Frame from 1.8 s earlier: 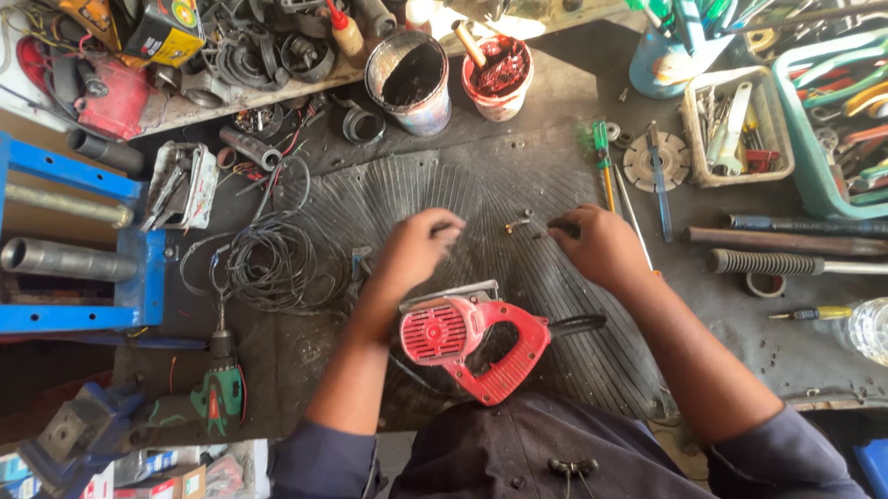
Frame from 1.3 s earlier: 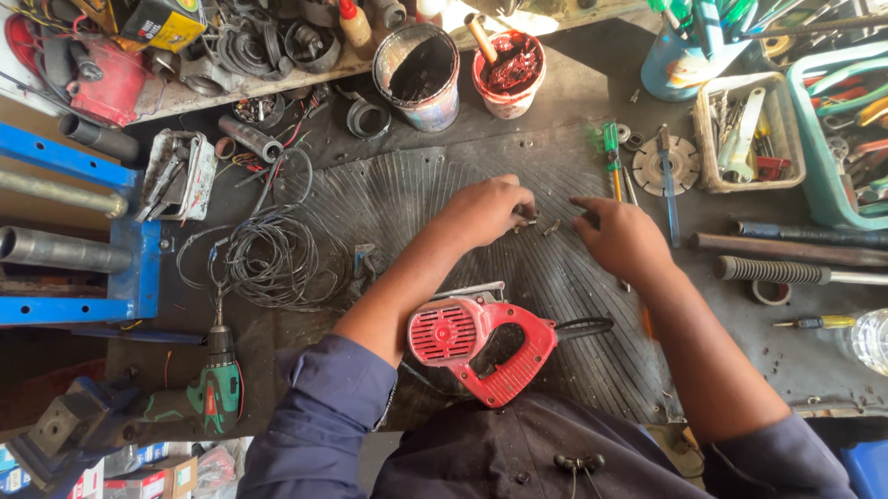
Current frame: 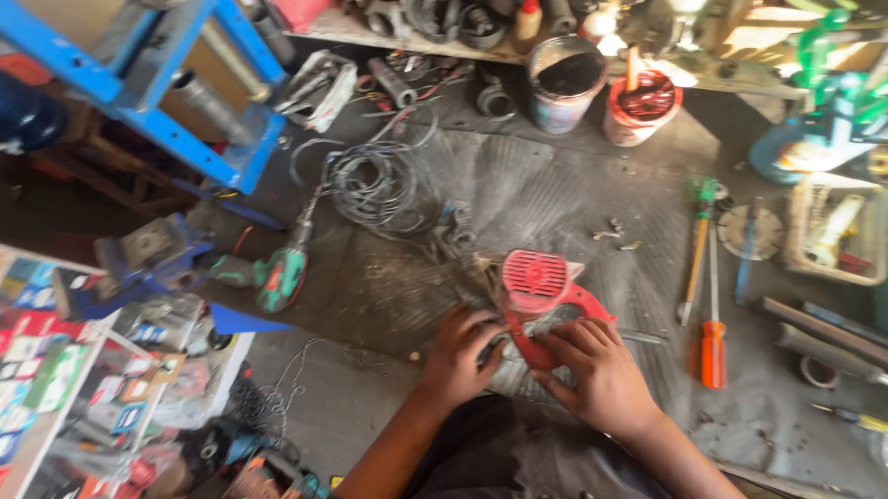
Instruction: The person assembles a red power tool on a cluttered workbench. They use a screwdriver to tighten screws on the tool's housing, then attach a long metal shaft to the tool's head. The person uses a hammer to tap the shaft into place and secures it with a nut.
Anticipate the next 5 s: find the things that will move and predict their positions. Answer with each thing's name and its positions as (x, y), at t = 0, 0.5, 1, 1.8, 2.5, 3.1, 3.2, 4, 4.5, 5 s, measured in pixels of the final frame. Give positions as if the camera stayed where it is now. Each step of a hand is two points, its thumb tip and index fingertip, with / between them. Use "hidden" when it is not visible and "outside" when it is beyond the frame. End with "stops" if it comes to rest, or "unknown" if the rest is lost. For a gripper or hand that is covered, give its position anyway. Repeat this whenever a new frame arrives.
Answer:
red power saw: (551, 302) (548, 307) (548, 307) (534, 338) (532, 337) (541, 339) (535, 333) (588, 301) stops
orange-handled screwdriver: (713, 319) (707, 320) (764, 403) (543, 289) (525, 274) (559, 288) (570, 290) hidden hidden (552, 295)
left hand: (501, 344)/(502, 327) (474, 362)/(487, 339) (473, 349)/(488, 333) (540, 333)/(554, 314) (540, 331)/(545, 315) (536, 341)/(554, 311) (534, 334)/(560, 271) (578, 364)/(605, 306) (565, 328)/(607, 287) (566, 338)/(598, 286)
right hand: (542, 372)/(546, 333) (690, 339)/(725, 343) outside/(845, 416) (599, 278)/(563, 299) (571, 280)/(559, 275) (585, 298)/(567, 333) (601, 296)/(562, 334) (496, 337)/(491, 293) (501, 329)/(498, 293) (527, 327)/(540, 296)

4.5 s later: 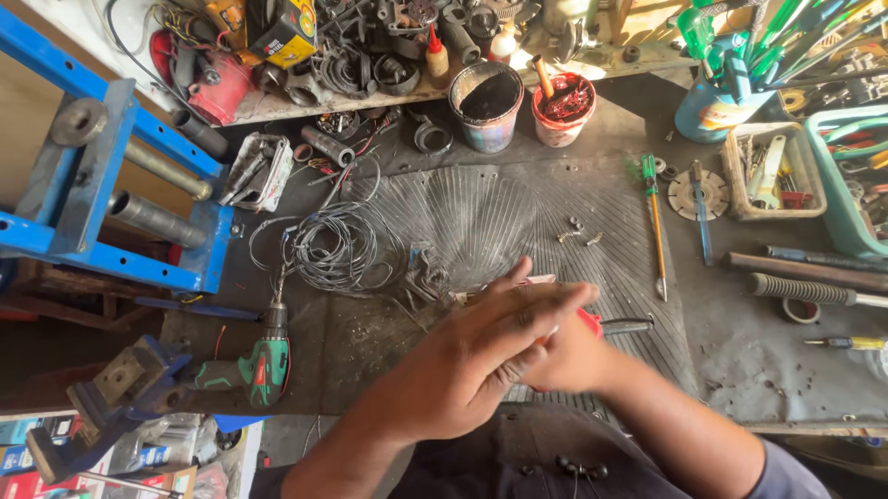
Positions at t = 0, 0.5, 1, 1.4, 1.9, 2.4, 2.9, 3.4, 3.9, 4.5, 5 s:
left hand: (548, 359)/(572, 311) (551, 369)/(564, 313) (574, 364)/(584, 305) (544, 341)/(536, 303) (539, 345)/(574, 306) (546, 339)/(584, 275) (556, 347)/(575, 283) (568, 358)/(559, 288) (564, 349)/(559, 281) (546, 356)/(567, 313) (544, 351)/(567, 292)
right hand: (495, 363)/(482, 328) (519, 354)/(522, 320) (490, 374)/(480, 337) (488, 358)/(497, 332) (490, 358)/(488, 327) (497, 367)/(499, 322) (489, 367)/(495, 316) (483, 383)/(490, 320) (502, 343)/(526, 304) (529, 369)/(518, 325) (514, 364)/(505, 317)

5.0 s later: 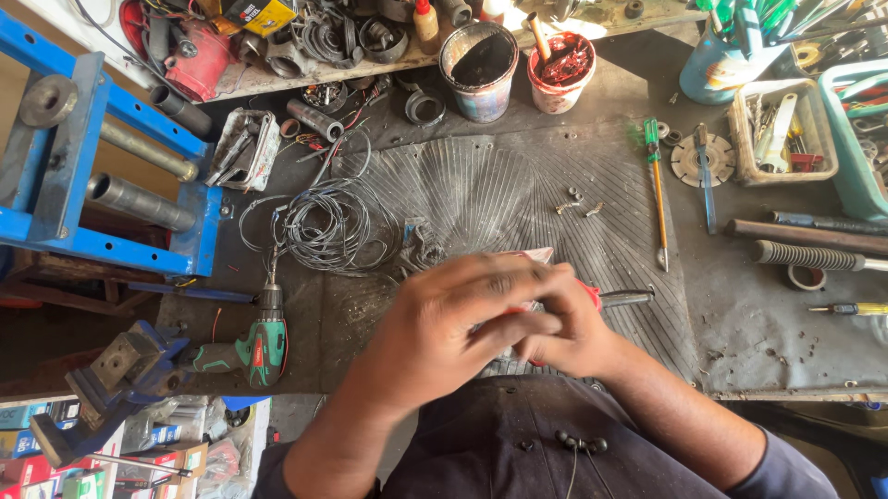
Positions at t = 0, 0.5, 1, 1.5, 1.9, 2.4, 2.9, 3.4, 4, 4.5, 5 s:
left hand: (542, 325)/(566, 262) (529, 341)/(565, 277) (560, 380)/(532, 287) (566, 326)/(506, 294) (518, 341)/(555, 307) (533, 367)/(556, 312) (559, 382)/(553, 285) (550, 357)/(547, 295) (547, 362)/(549, 302) (543, 346)/(567, 295) (542, 338)/(568, 289)
right hand: (513, 338)/(502, 290) (516, 329)/(501, 294) (509, 328)/(514, 307) (501, 332)/(527, 297) (524, 326)/(516, 311) (521, 332)/(514, 306) (520, 338)/(517, 309) (523, 327)/(512, 302) (534, 323)/(510, 302) (535, 328)/(516, 296) (525, 322)/(521, 304)

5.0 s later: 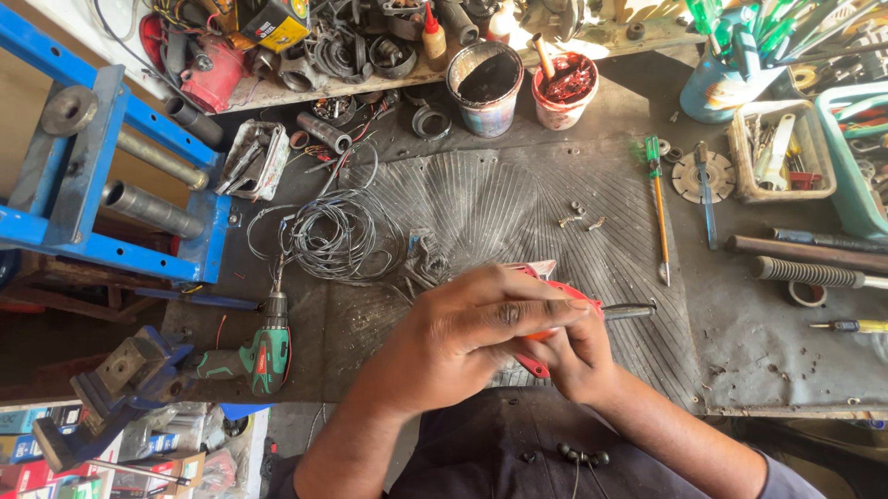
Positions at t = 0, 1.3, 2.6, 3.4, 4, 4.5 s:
red power saw: (536, 316) (536, 316) (536, 316) (536, 316) (538, 297) (535, 295)
orange-handled screwdriver: (538, 334) (539, 302) (534, 299) (530, 308) (509, 300) (491, 311)
left hand: (545, 349)/(571, 301) (534, 327)/(559, 282) (541, 334)/(548, 291) (534, 334)/(517, 306) (523, 324)/(529, 298) (517, 330)/(521, 318)
right hand: (528, 334)/(524, 316) (525, 317)/(525, 283) (527, 324)/(530, 304) (511, 331)/(512, 306) (511, 342)/(527, 331) (506, 336)/(525, 331)

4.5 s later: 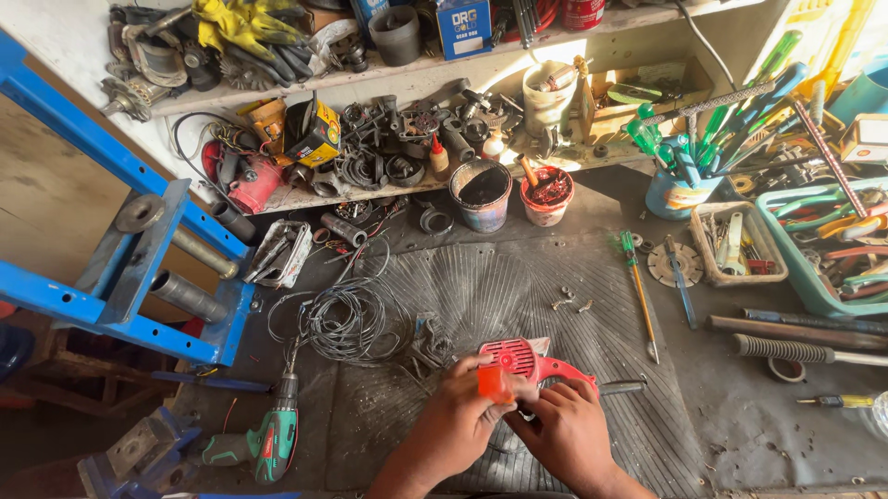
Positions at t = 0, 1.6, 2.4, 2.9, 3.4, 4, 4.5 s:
red power saw: (534, 374) (535, 404) (542, 409) stops
orange-handled screwdriver: (494, 385) (493, 339) (364, 395) (360, 396) (363, 387) (375, 385) (375, 385)
T-handle socket wrench: hidden hidden hidden hidden hidden (591, 212) (538, 267)
left hand: (518, 403)/(521, 391) (512, 338)/(505, 335) (367, 405)/(360, 397) (367, 427)/(361, 408) (376, 411)/(376, 397) (538, 333)/(514, 278) (542, 343)/(539, 331)
right hand: (510, 417)/(528, 412) (564, 401)/(574, 401) (652, 315)/(659, 302) unknown

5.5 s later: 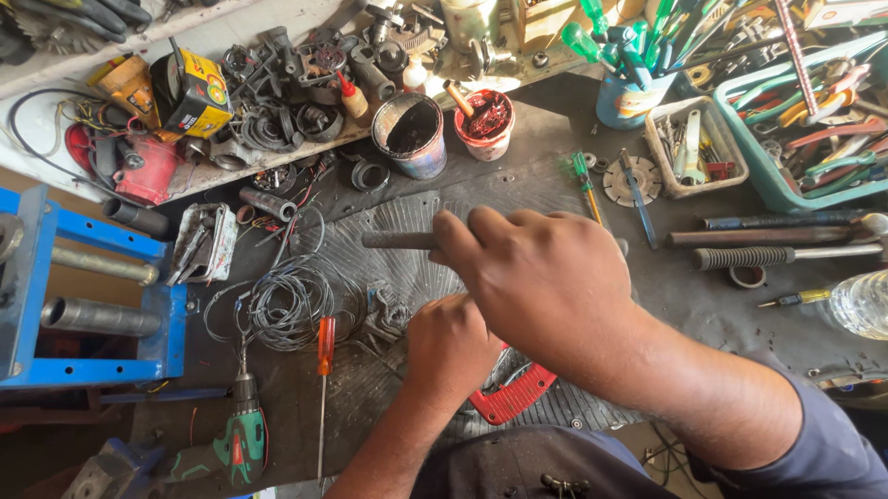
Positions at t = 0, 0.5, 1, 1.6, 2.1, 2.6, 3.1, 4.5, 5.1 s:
T-handle socket wrench: (486, 241) (471, 239) (469, 272) (477, 300) (490, 296) (481, 288) hidden (486, 284) (504, 279)
left hand: (496, 311)/(483, 320) (505, 313)/(485, 321) (504, 315)/(484, 326) (495, 324)/(483, 316) (492, 312)/(479, 292) (492, 312)/(479, 314) (496, 305)/(483, 296) (490, 309)/(485, 291) (503, 309)/(490, 308)
right hand: (453, 265)/(459, 231) (460, 263)/(455, 233) (437, 313)/(468, 276) (469, 310)/(479, 313) (513, 264)/(488, 322) (494, 231)/(416, 244) (418, 293)/(352, 248) (440, 303)/(409, 228) (512, 378)/(471, 299)

